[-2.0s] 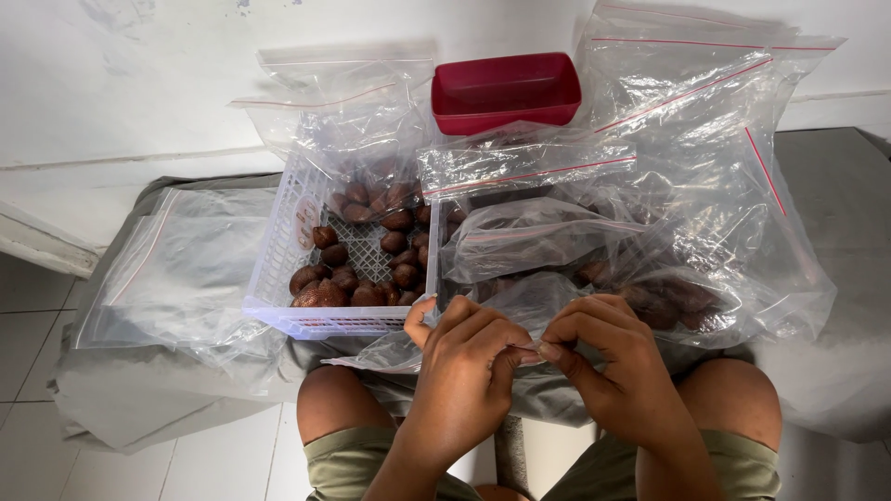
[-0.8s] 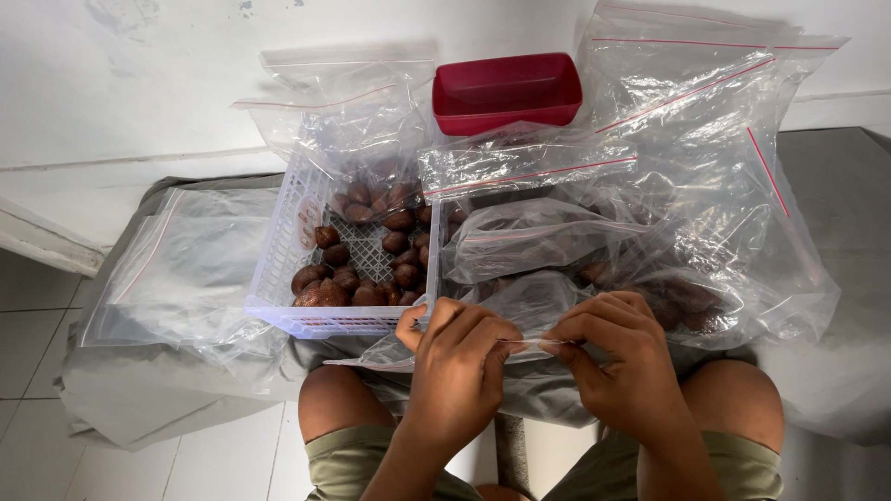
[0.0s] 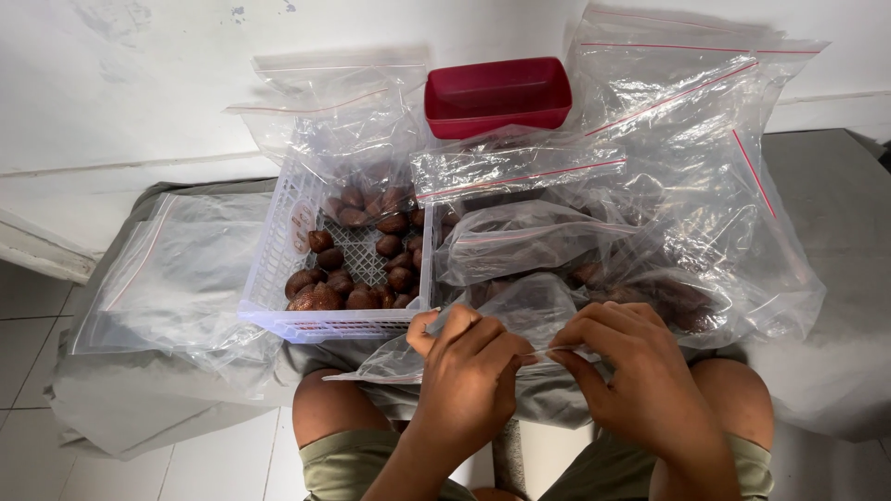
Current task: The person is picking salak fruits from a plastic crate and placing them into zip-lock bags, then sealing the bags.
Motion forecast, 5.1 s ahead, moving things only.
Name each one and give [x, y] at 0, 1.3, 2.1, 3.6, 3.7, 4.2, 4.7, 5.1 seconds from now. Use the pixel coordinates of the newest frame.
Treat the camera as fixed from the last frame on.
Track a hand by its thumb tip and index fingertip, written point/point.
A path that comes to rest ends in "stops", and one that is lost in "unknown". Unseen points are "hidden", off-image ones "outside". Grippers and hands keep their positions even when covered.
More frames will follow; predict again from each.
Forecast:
left hand: [510, 345]/[523, 364] [473, 339]/[507, 345] [489, 332]/[513, 344] [454, 323]/[472, 335] [445, 320]/[454, 329] [432, 325]/[419, 310] [441, 328]/[446, 341] [471, 346]/[458, 349]
right hand: [556, 353]/[560, 352] [579, 328]/[570, 330] [535, 333]/[531, 338] [521, 318]/[506, 334] [528, 313]/[515, 328] [565, 302]/[549, 306] [511, 320]/[510, 317] [505, 331]/[492, 355]

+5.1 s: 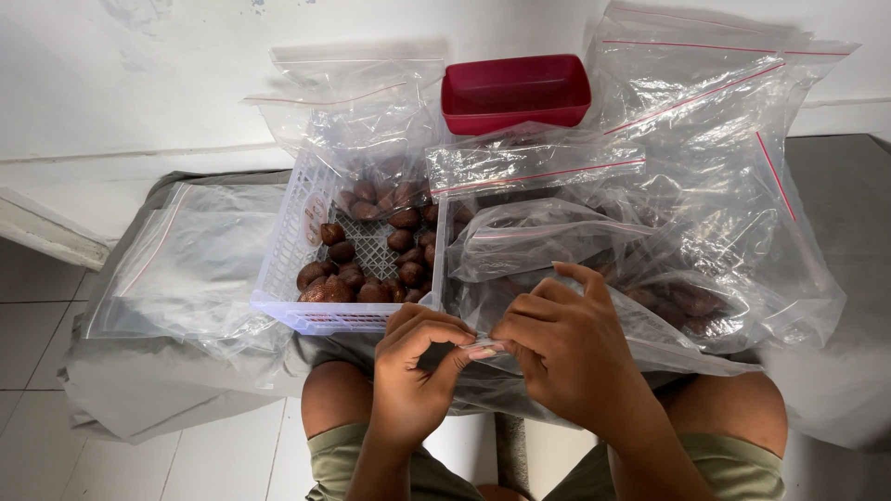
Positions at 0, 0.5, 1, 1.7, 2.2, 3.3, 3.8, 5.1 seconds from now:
clear zip-lock bag with salak fruits: [537, 320] [534, 317] [533, 309] [532, 311] [531, 314] [541, 312] [548, 314] [544, 298]
left hand: [484, 343]/[470, 345] [472, 332]/[459, 339] [458, 312]/[463, 325] [465, 327]/[485, 335] [514, 329]/[517, 341] [531, 322]/[527, 300] [488, 332]/[518, 344] [453, 334]/[449, 310]
right hand: [518, 328]/[504, 353] [515, 317]/[517, 341] [540, 308]/[538, 330] [534, 309]/[535, 332] [555, 316]/[541, 332] [585, 321]/[580, 334] [621, 318]/[623, 326] [679, 281]/[725, 240]

